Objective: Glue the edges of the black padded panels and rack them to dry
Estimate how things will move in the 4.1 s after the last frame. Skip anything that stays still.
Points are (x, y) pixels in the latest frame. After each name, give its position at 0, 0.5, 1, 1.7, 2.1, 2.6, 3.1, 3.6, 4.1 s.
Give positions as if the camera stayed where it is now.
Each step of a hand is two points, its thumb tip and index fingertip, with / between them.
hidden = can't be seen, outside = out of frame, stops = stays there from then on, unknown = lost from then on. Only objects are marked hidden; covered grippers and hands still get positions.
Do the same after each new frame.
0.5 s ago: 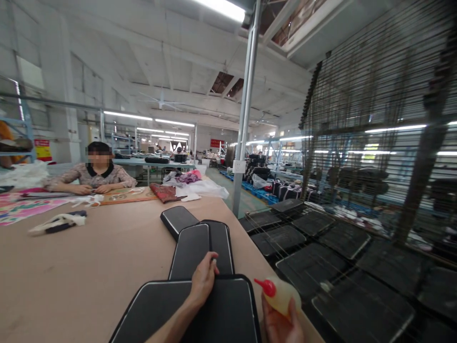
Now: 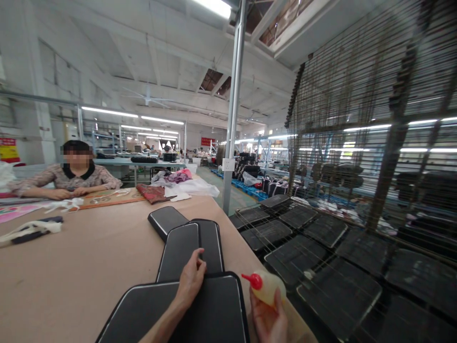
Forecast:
glue squeeze bottle with red nozzle: (267, 287) (267, 288) (266, 287) (282, 288) (316, 308) (300, 305) (279, 292) (286, 290) (299, 296)
black padded panel with white edging: (176, 316) (175, 315) (167, 313) outside outside outside outside (149, 335) outside
left hand: (204, 262)/(204, 252) (213, 275)/(210, 278) (208, 278)/(207, 282) (196, 298)/(196, 305) outside outside (201, 300)/(200, 296) (201, 316)/(197, 290) (198, 342)/outside
right hand: (279, 288)/(271, 281) (278, 287)/(269, 280) (277, 287)/(268, 280) (296, 290)/(284, 275) (340, 318)/(316, 273) (314, 309)/(298, 265) (288, 287)/(284, 273) (296, 286)/(291, 271) (312, 300)/(300, 266)

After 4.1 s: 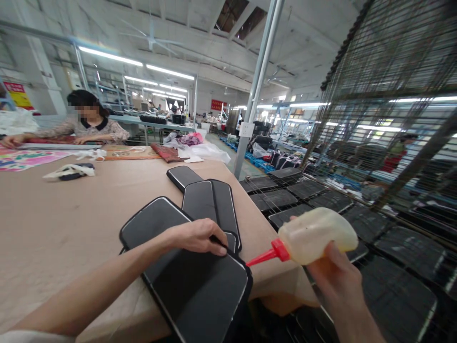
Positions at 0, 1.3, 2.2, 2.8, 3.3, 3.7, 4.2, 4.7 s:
glue squeeze bottle with red nozzle: (313, 237) (305, 247) (321, 264) (318, 267) (322, 274) (321, 277) (323, 281) (333, 290)
black padded panel with white edging: (186, 270) (194, 297) (186, 296) (176, 290) (175, 285) (174, 282) (174, 278) (173, 277)
left hand: (226, 255)/(227, 257) (236, 289)/(238, 289) (223, 256)/(221, 260) (221, 250)/(216, 255) (220, 247)/(214, 251) (218, 243)/(213, 248) (216, 240)/(209, 245) (214, 231)/(206, 238)
right hand: (329, 240)/(317, 218) (320, 247)/(304, 217) (325, 268)/(330, 247) (323, 273)/(329, 253) (328, 283)/(336, 265) (327, 286)/(328, 262) (330, 287)/(325, 265) (334, 297)/(344, 280)

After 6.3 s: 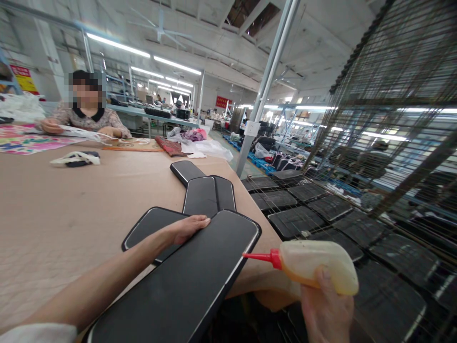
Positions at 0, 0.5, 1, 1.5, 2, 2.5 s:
glue squeeze bottle with red nozzle: (315, 265) (317, 267) (318, 266) (317, 272) (317, 276) (314, 275)
black padded panel with white edging: (187, 277) (195, 278) (200, 274) (206, 269) (211, 261) (213, 254)
left hand: (215, 221)/(210, 227) (219, 218)/(215, 225) (220, 215)/(216, 221) (222, 210)/(218, 217) (224, 205)/(219, 211) (220, 201)/(218, 206)
right hand: (318, 265)/(324, 255) (320, 268)/(322, 257) (324, 269)/(326, 255) (320, 276)/(323, 258) (307, 287)/(320, 281) (322, 278)/(321, 262)

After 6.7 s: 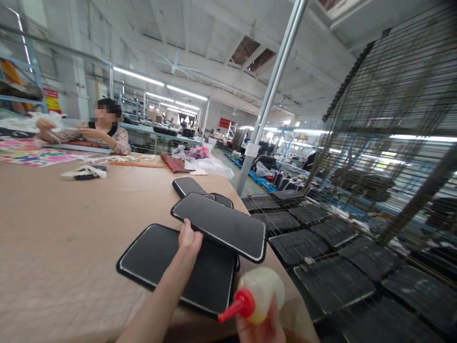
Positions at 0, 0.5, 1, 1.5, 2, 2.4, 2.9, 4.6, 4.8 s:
glue squeeze bottle with red nozzle: (258, 294) (273, 272) (270, 285) (318, 294) (323, 272) (325, 280) (328, 287) hidden (336, 301)
black padded panel with white edging: (221, 226) (225, 238) (217, 247) (197, 259) (191, 283) (190, 288) (192, 286) (186, 291) (187, 290)
left hand: (187, 220)/(191, 214) (217, 299)/(227, 295) (240, 233)/(239, 216) (221, 237)/(228, 234) (215, 254)/(223, 254) (213, 255)/(222, 258) (212, 254)/(222, 257) (213, 246)/(219, 250) (215, 245)/(219, 251)
right hand: (275, 299)/(259, 284) (287, 271)/(275, 262) (284, 284)/(261, 272) (330, 299)/(311, 281) (325, 280)/(335, 261) (327, 289)/(333, 268) (328, 297)/(325, 275) unknown

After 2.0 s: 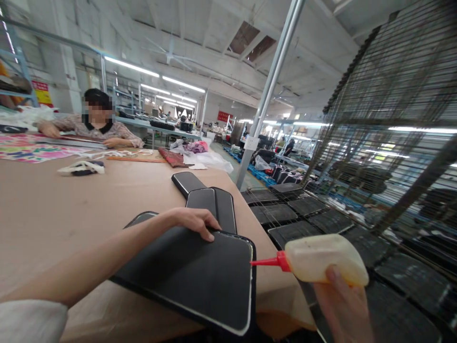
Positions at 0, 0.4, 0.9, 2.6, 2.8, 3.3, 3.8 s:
glue squeeze bottle with red nozzle: (321, 260) (322, 268) (325, 274) hidden (332, 287) (320, 286) (312, 287)
black padded panel with white edging: (193, 273) (192, 278) (193, 277) (188, 281) (189, 280) (193, 283) (197, 286)
left hand: (216, 245)/(224, 246) (214, 246)/(222, 249) (213, 246)/(222, 248) (214, 238)/(219, 242) (215, 237)/(219, 243) (217, 237)/(219, 244) (220, 235)/(220, 243)
right hand: (323, 268)/(332, 250) (325, 276)/(330, 256) (325, 284)/(323, 263) unknown

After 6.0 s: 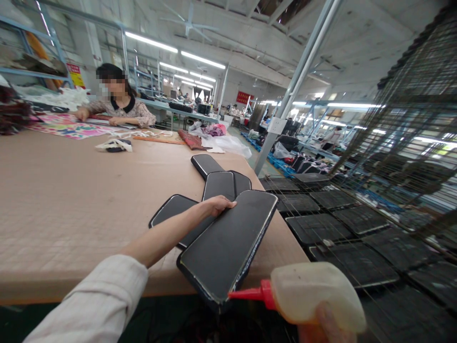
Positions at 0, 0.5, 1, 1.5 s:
glue squeeze bottle with red nozzle: (313, 294) (354, 298) (352, 248) (340, 257)
black padded panel with white edging: (230, 241) (233, 240) (236, 261) (235, 247)
left hand: (241, 204)/(237, 210) (240, 198)/(237, 201) (243, 220)/(252, 216) (241, 208)/(253, 203)
right hand: (312, 300)/(318, 284) (362, 308)/(363, 285) (368, 255)/(382, 243) (344, 268)/(355, 255)

